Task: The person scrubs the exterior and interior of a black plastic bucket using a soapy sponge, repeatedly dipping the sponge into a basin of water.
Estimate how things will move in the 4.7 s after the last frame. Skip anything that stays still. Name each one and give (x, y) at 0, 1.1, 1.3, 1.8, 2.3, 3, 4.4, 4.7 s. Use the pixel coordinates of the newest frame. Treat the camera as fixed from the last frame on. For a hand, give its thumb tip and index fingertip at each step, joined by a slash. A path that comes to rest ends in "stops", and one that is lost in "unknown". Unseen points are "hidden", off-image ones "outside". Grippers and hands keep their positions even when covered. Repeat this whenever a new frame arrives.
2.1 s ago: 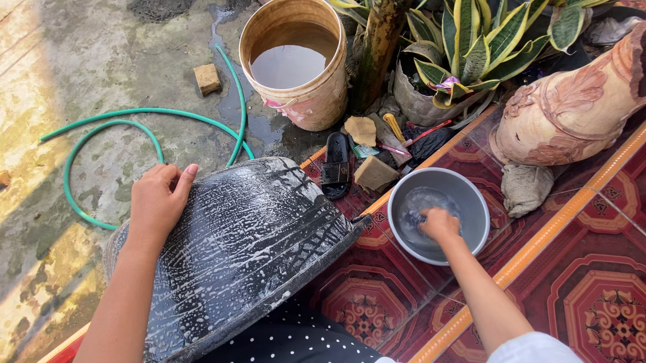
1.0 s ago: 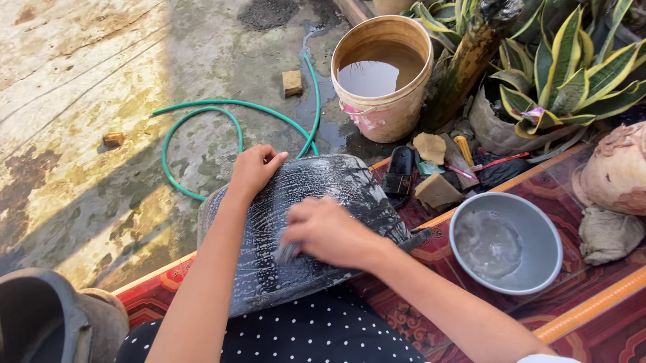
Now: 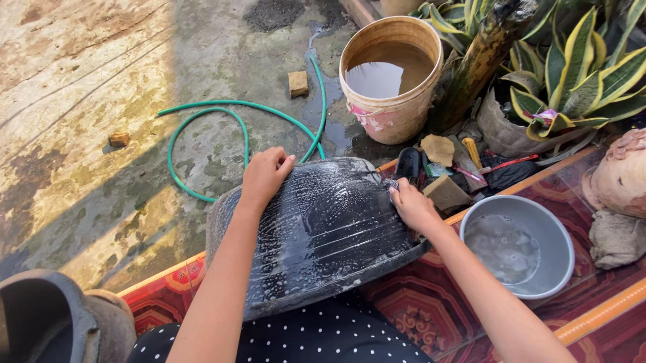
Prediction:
black plastic bucket: (311, 234) (314, 240) (314, 238) (308, 247) (313, 243) (309, 240) (304, 240) (309, 233)
steel wool scrubbing sponge: (391, 186) (376, 164) (373, 161) (319, 162) (330, 172) (352, 163) (339, 162) (333, 225)
left hand: (293, 159)/(283, 167) (292, 162)/(280, 171) (288, 162)/(277, 171) (289, 165)/(278, 174) (291, 164)/(281, 173) (286, 153)/(284, 172) (279, 142)/(286, 157) (278, 141)/(283, 155)
right hand: (387, 185)/(395, 183) (320, 166)/(323, 161) (375, 159)/(380, 163) (330, 170)/(330, 163) (329, 183)/(332, 178) (352, 170)/(356, 162) (344, 172)/(341, 159) (349, 233)/(340, 227)

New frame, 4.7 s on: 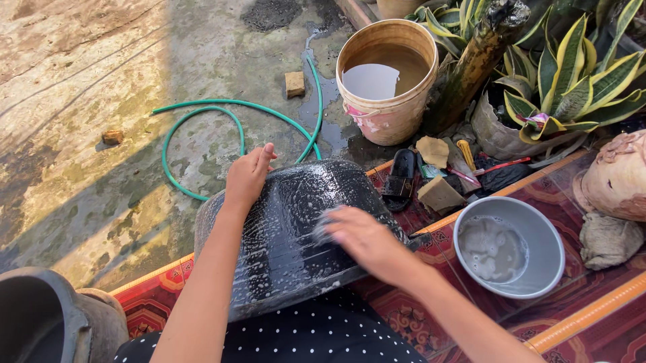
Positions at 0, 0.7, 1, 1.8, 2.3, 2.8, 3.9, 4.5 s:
black plastic bucket: (301, 237) (301, 234) (301, 231) (283, 258) (285, 258) (281, 256) (282, 262) (276, 272)
steel wool scrubbing sponge: (324, 229) (324, 259) (373, 238) (295, 210) (274, 254) (348, 189) hidden (293, 236)
left hand: (269, 146)/(274, 159) (293, 164)/(282, 165) (291, 159)/(280, 163) (253, 169)/(230, 187) (258, 170)/(238, 188) (262, 168)/(243, 185) (256, 171)/(239, 188) (255, 170)/(241, 191)
right hand: (340, 237)/(331, 231) (334, 266)/(331, 266) (379, 234)/(375, 235) (299, 220)/(307, 213) (278, 262)/(289, 253) (345, 183)/(350, 187) (325, 162)/(327, 167) (298, 242)/(307, 236)

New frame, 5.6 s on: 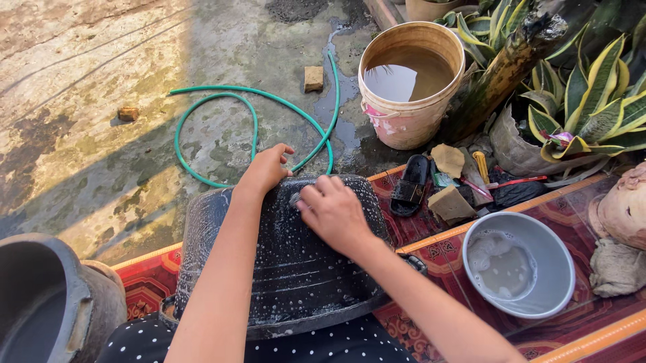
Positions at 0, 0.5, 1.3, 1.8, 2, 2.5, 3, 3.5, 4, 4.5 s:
black plastic bucket: (286, 257) (290, 259) (277, 247) (277, 249) (279, 250) (283, 253) (284, 253) (281, 252) (273, 252) (274, 253)
steel wool scrubbing sponge: (298, 201) (318, 225) (353, 203) (358, 209) (353, 201) (356, 181) (327, 268) (267, 300) (354, 270) (334, 205)
left hand: (288, 176)/(290, 153) (302, 158)/(286, 156) (287, 163)/(278, 163) (282, 171)/(270, 176) (278, 173)/(256, 180) (280, 173)/(264, 179) (277, 170)/(264, 176) (276, 170)/(247, 179) stops
right hand: (303, 207)/(311, 202) (329, 229)/(337, 225) (354, 208)/(359, 208) (361, 212)/(361, 210) (354, 206)/(357, 204) (358, 177)/(361, 179) (336, 274)/(335, 271) (281, 308)/(280, 310) (356, 276)/(357, 269) (336, 207)/(341, 204)

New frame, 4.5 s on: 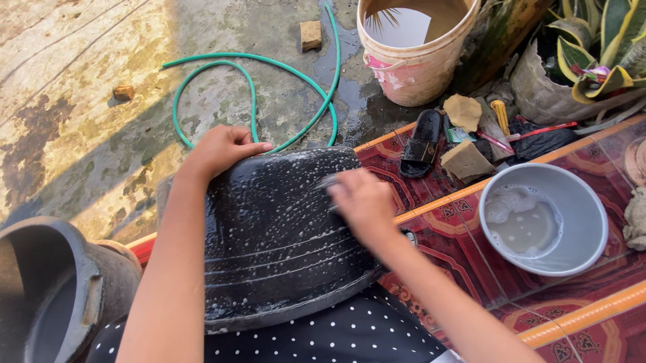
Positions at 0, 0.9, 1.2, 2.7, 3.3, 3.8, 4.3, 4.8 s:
black plastic bucket: (271, 239) (285, 228) (284, 240) (276, 229) (277, 246) (280, 247) (271, 243) (274, 244)
steel wool scrubbing sponge: (329, 185) (302, 224) (326, 149) (347, 144) (322, 209) (290, 257) (254, 286) (277, 296)
left hand: (267, 150)/(238, 159) (265, 147)/(232, 155) (267, 150)/(236, 160) (272, 148)/(244, 160) (273, 150)/(248, 162) (273, 153)/(244, 165) (277, 156)/(257, 163) (280, 155)/(261, 161)
right hand: (331, 187)/(337, 183) (310, 223)/(316, 212) (327, 156)/(332, 152) (353, 139)/(354, 142) (330, 219)/(335, 210) (304, 271)/(299, 257) (268, 296)/(260, 287) (299, 306)/(292, 307)

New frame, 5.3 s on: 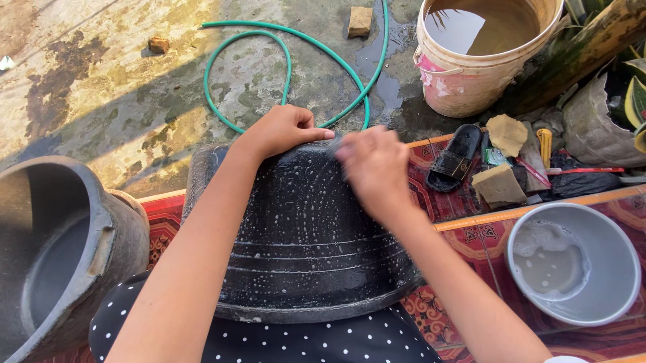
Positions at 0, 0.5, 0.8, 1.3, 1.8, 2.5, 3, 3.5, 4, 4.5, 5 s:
black plastic bucket: (303, 230) (303, 235) (302, 235) (303, 226) (314, 215) (325, 202) (327, 216) (322, 213) (316, 211) (322, 213) (324, 217)
steel wool scrubbing sponge: (341, 149) (332, 213) (407, 175) (416, 252) (383, 234) (528, 246) (552, 231) (308, 230) (392, 232) (421, 173) (374, 113)
left hand: (331, 139)/(302, 142) (328, 140)/(299, 145) (325, 137)/(296, 142) (272, 98)/(260, 118) (303, 98)/(289, 124) (311, 99)/(295, 109) (326, 98)/(300, 113) (325, 103)/(300, 114) (327, 106)/(296, 120) stops
right hand: (346, 158)/(350, 147) (339, 218)/(345, 206) (410, 169)/(409, 171) (433, 237)/(417, 235) (395, 225)/(392, 221) (525, 261)/(536, 242) (552, 233)/(556, 222) (326, 246)/(316, 232) (408, 246)/(396, 231) (414, 162)/(419, 159) (381, 111)/(385, 113)

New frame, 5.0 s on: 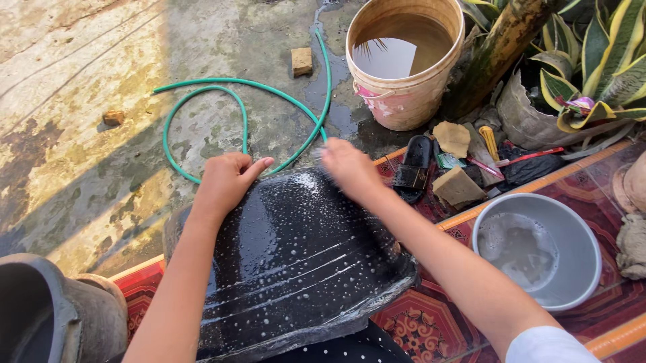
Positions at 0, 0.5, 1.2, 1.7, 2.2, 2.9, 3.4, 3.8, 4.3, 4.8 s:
steel wool scrubbing sponge: (320, 154) hidden hidden (350, 183) (394, 234) (248, 198) (299, 168) (329, 150) (240, 291) (378, 271)
left hand: (269, 160)/(247, 175) (255, 153)/(250, 169) (263, 150)/(255, 169) (258, 151)/(250, 170) (262, 152)/(257, 172) (241, 134)/(254, 176) (242, 136)/(253, 180) (243, 135)/(253, 178) (241, 138)/(250, 179) (267, 155)/(256, 174)
right hand: (325, 152)/(331, 151) (257, 163)/(267, 160) (282, 201)/(294, 196) (349, 187)/(352, 182) (393, 247)/(384, 229) (247, 210)/(258, 199) (272, 166)/(285, 164) (330, 146)/(338, 150) (250, 308)/(255, 284) (391, 251)/(379, 262)

